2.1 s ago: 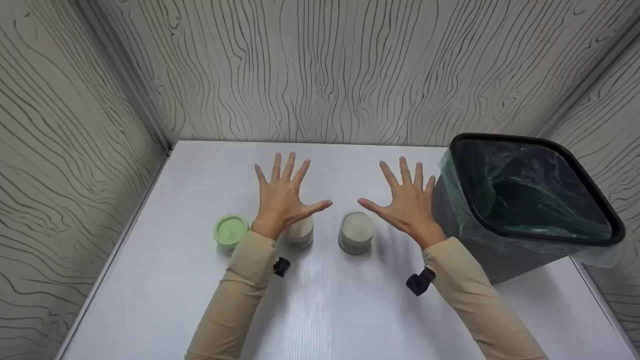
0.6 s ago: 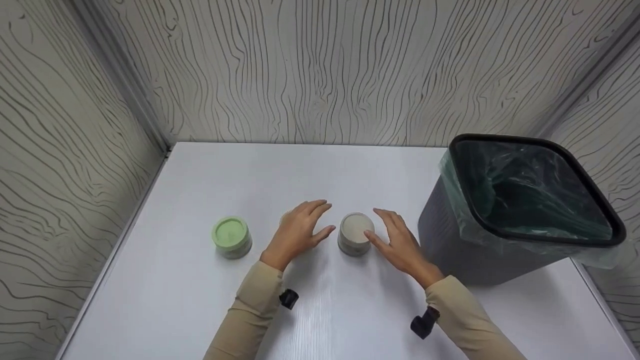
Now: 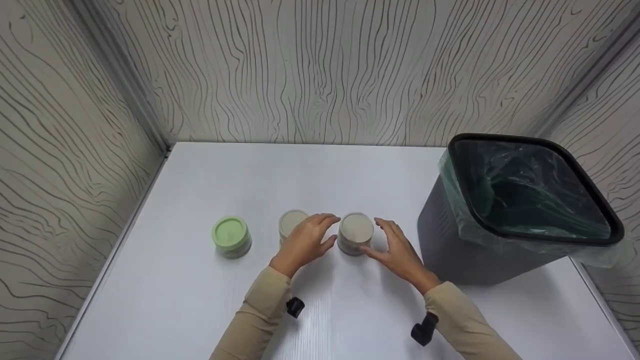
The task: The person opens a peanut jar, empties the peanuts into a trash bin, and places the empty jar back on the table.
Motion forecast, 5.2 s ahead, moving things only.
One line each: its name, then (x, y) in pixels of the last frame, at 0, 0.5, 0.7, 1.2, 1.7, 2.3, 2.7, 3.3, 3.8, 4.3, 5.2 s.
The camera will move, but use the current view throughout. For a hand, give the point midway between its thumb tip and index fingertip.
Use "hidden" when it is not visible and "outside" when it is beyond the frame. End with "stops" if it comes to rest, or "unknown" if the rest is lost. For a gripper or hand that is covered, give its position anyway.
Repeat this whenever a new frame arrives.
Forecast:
beige screw-on jar lid: (356, 228) (356, 228) (356, 228) (356, 228) (357, 229) (356, 228) (361, 227) (359, 232) (349, 242) stops
right hand: (376, 241) (375, 248) (372, 247) (365, 243) (364, 243) (363, 242) (367, 242) (365, 245) (357, 252) stops

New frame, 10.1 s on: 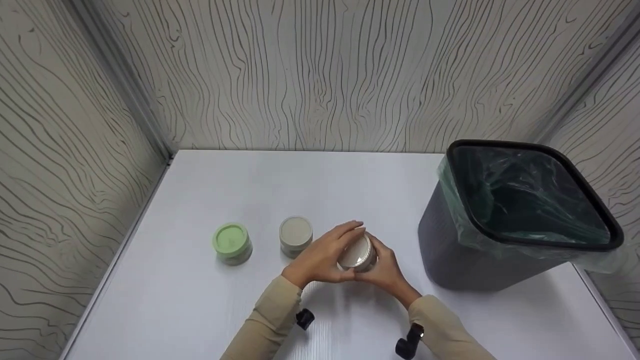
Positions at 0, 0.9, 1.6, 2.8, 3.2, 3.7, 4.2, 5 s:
clear plastic peanut jar: (361, 256) (362, 254) (362, 256) (365, 256) (368, 256) (373, 256) (378, 255) (382, 254)
beige screw-on jar lid: (354, 250) (354, 248) (355, 250) (352, 249) (350, 245) (347, 241) (344, 240) (345, 234)
left hand: (368, 258) (370, 254) (367, 258) (367, 253) (365, 252) (357, 247) (356, 247) (355, 238)
right hand: (363, 260) (362, 260) (364, 259) (364, 262) (367, 263) (378, 263) (384, 263) (388, 261)

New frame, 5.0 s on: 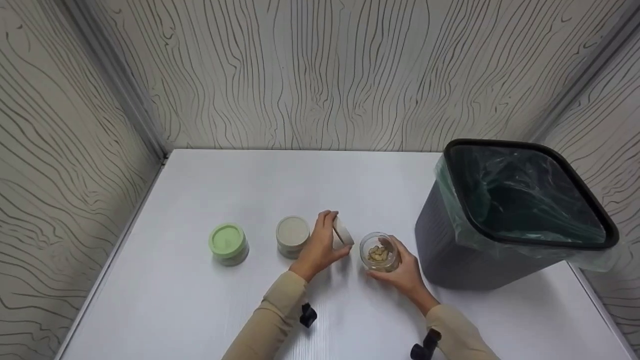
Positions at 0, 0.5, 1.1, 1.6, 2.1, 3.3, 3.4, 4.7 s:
clear plastic peanut jar: (379, 253) (378, 251) (379, 252) (379, 253) (380, 254) (386, 248) (387, 246) (396, 240)
left hand: (352, 237) (350, 234) (345, 233) (344, 231) (341, 235) (355, 236) (358, 237) (390, 248)
right hand: (386, 261) (386, 260) (384, 261) (386, 262) (386, 262) (392, 258) (392, 257) (400, 251)

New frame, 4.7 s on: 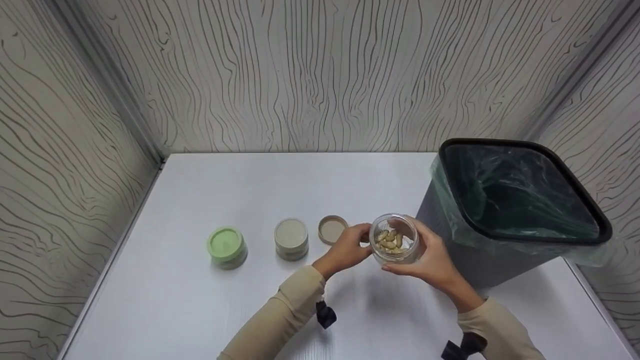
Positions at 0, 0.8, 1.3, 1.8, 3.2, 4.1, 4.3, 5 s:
clear plastic peanut jar: (394, 240) (427, 223) (443, 208) (461, 202) (514, 189) (506, 187) (502, 186) (498, 187)
dark gray trash bin with green liner: (508, 213) (508, 213) (508, 213) (509, 212) (481, 208) stops
left hand: (388, 247) (421, 232) (448, 214) (461, 218) (448, 217) stops
right hand: (398, 250) (430, 234) (446, 218) (462, 213) (512, 202) (510, 197) stops

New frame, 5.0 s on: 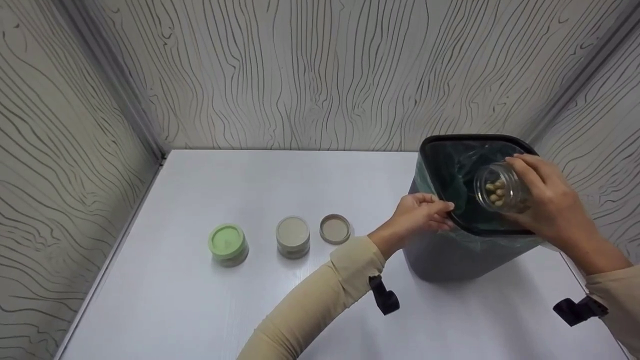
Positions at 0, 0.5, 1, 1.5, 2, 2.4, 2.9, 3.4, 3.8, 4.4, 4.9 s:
right hand: (513, 197) (513, 194) (517, 194) (514, 193) (511, 191) (512, 186) (509, 184) stops

